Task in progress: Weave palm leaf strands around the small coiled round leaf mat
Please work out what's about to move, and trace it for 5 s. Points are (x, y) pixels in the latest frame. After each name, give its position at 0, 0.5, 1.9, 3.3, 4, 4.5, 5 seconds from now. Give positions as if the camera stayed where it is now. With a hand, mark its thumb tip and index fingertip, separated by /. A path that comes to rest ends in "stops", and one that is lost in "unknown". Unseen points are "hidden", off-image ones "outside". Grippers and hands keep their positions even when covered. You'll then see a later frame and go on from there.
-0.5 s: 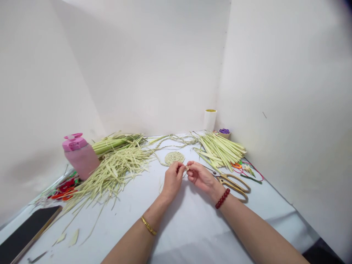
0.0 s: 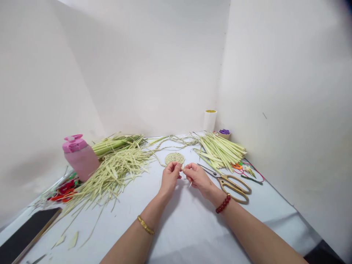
right hand: (184, 171)/(187, 172) (185, 174)/(181, 175) (181, 172)/(186, 177) (182, 173)/(182, 175) (182, 174)/(182, 177) (180, 173)/(182, 179) (181, 176)/(183, 180)

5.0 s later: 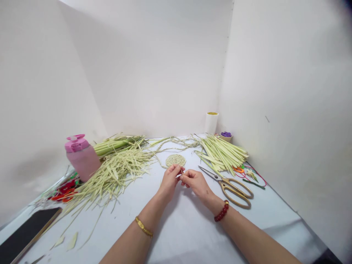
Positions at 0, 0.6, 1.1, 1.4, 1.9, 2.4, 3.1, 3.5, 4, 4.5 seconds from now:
thin palm leaf strand: (180, 176) (182, 201) hidden hidden hidden hidden hidden hidden hidden hidden
left hand: (182, 166)/(183, 171) (182, 165)/(180, 170) (177, 164)/(178, 169) (181, 167)/(183, 159) (187, 166)/(190, 171) (187, 168)/(186, 174) (185, 167)/(185, 172) (189, 169)/(190, 175) (190, 170)/(189, 176) (191, 170)/(192, 177)
right hand: (182, 178)/(184, 182) (185, 172)/(186, 175) (204, 157)/(206, 162) (194, 163)/(195, 168) (193, 164)/(195, 171) (192, 163)/(192, 168) (198, 158)/(194, 165) (193, 162)/(193, 167) (193, 162)/(188, 164) (192, 162)/(197, 167)

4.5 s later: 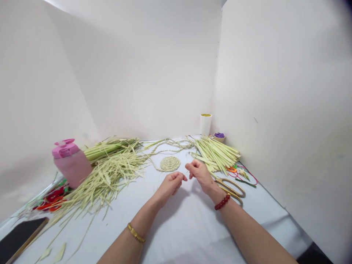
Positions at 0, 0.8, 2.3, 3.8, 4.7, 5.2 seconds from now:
thin palm leaf strand: hidden hidden hidden (154, 212) (154, 212) (177, 200)
left hand: (185, 173)/(185, 180) (167, 162)/(166, 163) (182, 171)/(181, 177) (111, 182)/(104, 198) (147, 211)/(146, 208) (170, 193)/(172, 196)
right hand: (185, 165)/(190, 170) (187, 169)/(189, 172) (187, 165)/(185, 171) (188, 172)/(189, 173) (175, 187)/(178, 192) (178, 183)/(179, 189)

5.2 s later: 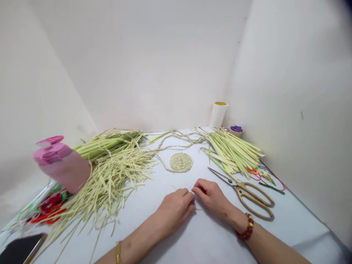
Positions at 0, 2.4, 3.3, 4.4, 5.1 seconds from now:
wide pale leaf piece: hidden (223, 157) (234, 158) (207, 188) (197, 199)
thin palm leaf strand: (197, 210) hidden (192, 217) stops
right hand: (196, 188)/(197, 195) (231, 161)/(227, 162) (240, 162)/(239, 160) (215, 188)/(215, 191) (247, 194)/(242, 193)

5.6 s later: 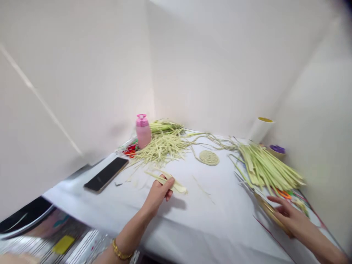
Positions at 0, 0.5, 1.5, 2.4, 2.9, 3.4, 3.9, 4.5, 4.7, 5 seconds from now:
gold-handled scissors: (264, 205) (201, 212) (141, 212) (144, 212) (206, 208) (266, 195) (270, 196) stops
wide pale leaf piece: (172, 184) (120, 193) (107, 208) (103, 212) (131, 192) (199, 172) (213, 166) (216, 171) stops
left hand: (175, 179)/(172, 183) (132, 185)/(127, 185) (118, 196)/(116, 199) (116, 198)/(114, 203) (141, 186)/(137, 186) (209, 172)/(206, 176) (216, 164)/(214, 167) (219, 169)/(212, 173) (217, 169)/(214, 174) (218, 170)/(216, 176)
right hand: (271, 208)/(265, 198) (189, 232)/(188, 210) (122, 217)/(134, 218) (127, 212)/(138, 219) (197, 212)/(198, 200) (274, 198)/(266, 188) (217, 172)/(219, 176) (214, 175)/(218, 176) (216, 173)/(220, 179) (221, 171)/(222, 178)

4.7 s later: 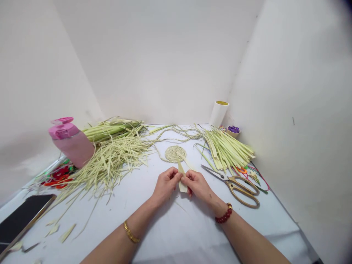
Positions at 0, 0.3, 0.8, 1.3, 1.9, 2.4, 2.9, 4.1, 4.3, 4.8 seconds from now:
wide pale leaf piece: (182, 179) (184, 176) (183, 180) (176, 178) (176, 172) (176, 178) (184, 168) (187, 165) stops
left hand: (182, 174)/(179, 180) (182, 174)/(181, 182) (184, 173)/(182, 167) (174, 162)/(175, 165) (166, 150)/(168, 152) (157, 150)/(158, 151) (172, 159)/(172, 166) (186, 174)/(181, 177) (186, 174)/(181, 176) (186, 175)/(182, 179)
right hand: (181, 178)/(186, 183) (186, 173)/(189, 181) (185, 175)/(187, 182) (178, 184)/(185, 188) (181, 183)/(187, 186) (183, 182)/(189, 186) (185, 174)/(188, 179) stops

